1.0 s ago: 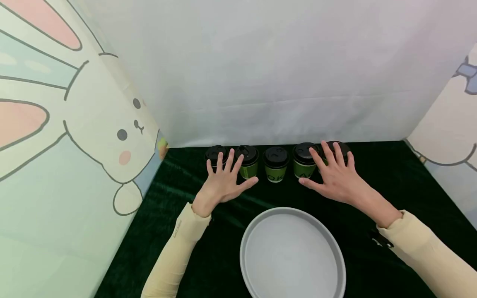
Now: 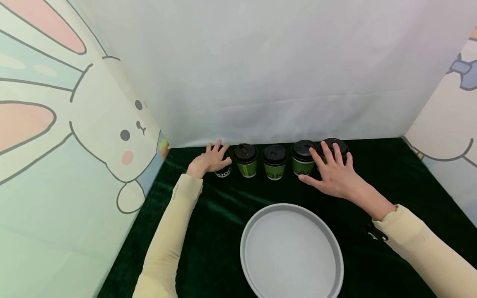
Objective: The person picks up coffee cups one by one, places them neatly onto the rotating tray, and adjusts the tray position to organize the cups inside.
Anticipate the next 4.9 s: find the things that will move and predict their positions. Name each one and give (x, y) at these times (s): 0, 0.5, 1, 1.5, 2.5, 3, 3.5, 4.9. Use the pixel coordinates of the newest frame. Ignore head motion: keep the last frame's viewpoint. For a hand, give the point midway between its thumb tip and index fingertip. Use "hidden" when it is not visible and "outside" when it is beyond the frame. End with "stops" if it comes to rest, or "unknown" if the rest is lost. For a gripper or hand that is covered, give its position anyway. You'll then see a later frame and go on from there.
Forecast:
black coffee cup with black lid: (222, 165) (218, 163) (236, 169) (270, 202) (297, 281) (297, 281) (297, 281) (253, 274)
left hand: (229, 152) (223, 154) (243, 165) (280, 207) outside outside outside (253, 155)

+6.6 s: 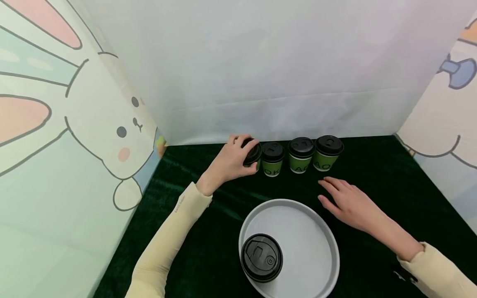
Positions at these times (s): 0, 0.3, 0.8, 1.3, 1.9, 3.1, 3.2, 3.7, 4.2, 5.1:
green coffee cup with black lid: (250, 156) (266, 163) (292, 192) (313, 242) (309, 259) (311, 264) (312, 264) (273, 263) stops
left hand: (258, 152) (274, 163) (305, 199) (330, 258) (324, 279) (328, 282) (331, 279) (307, 190) (280, 155) (283, 156)
right hand: (323, 192) (320, 174) (316, 171) (313, 169) unknown

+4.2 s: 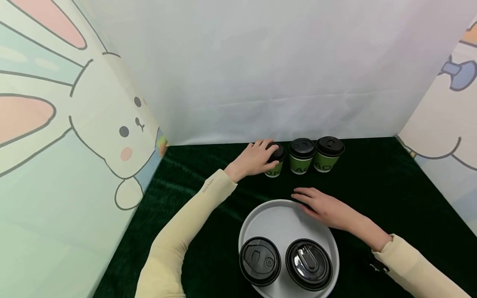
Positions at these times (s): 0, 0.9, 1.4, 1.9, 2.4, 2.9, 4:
green coffee cup with black lid: (274, 161) (274, 161) (282, 165) (304, 192) (319, 256) (311, 275) (311, 278)
left hand: (280, 155) (283, 156) (292, 159) (316, 197) (330, 273) outside (334, 290)
right hand: (299, 204) (317, 223) (332, 249) (332, 266) (332, 269) (334, 245) (315, 209)

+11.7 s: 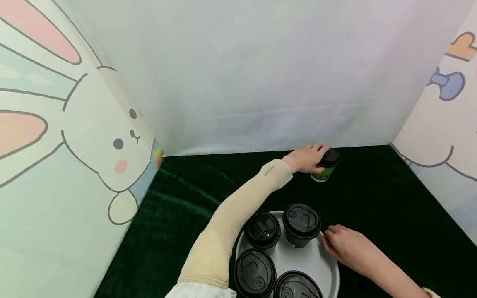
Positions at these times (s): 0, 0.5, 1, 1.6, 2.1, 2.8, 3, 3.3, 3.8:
green coffee cup with black lid: (325, 165) (323, 165) (323, 161) (326, 166) (333, 272) (325, 290) (323, 288) (321, 288) hidden
left hand: (331, 159) (328, 162) (331, 158) (338, 167) (348, 291) outside outside outside unknown
right hand: (330, 248) (338, 266) (342, 284) (343, 288) (353, 262) (352, 256) stops

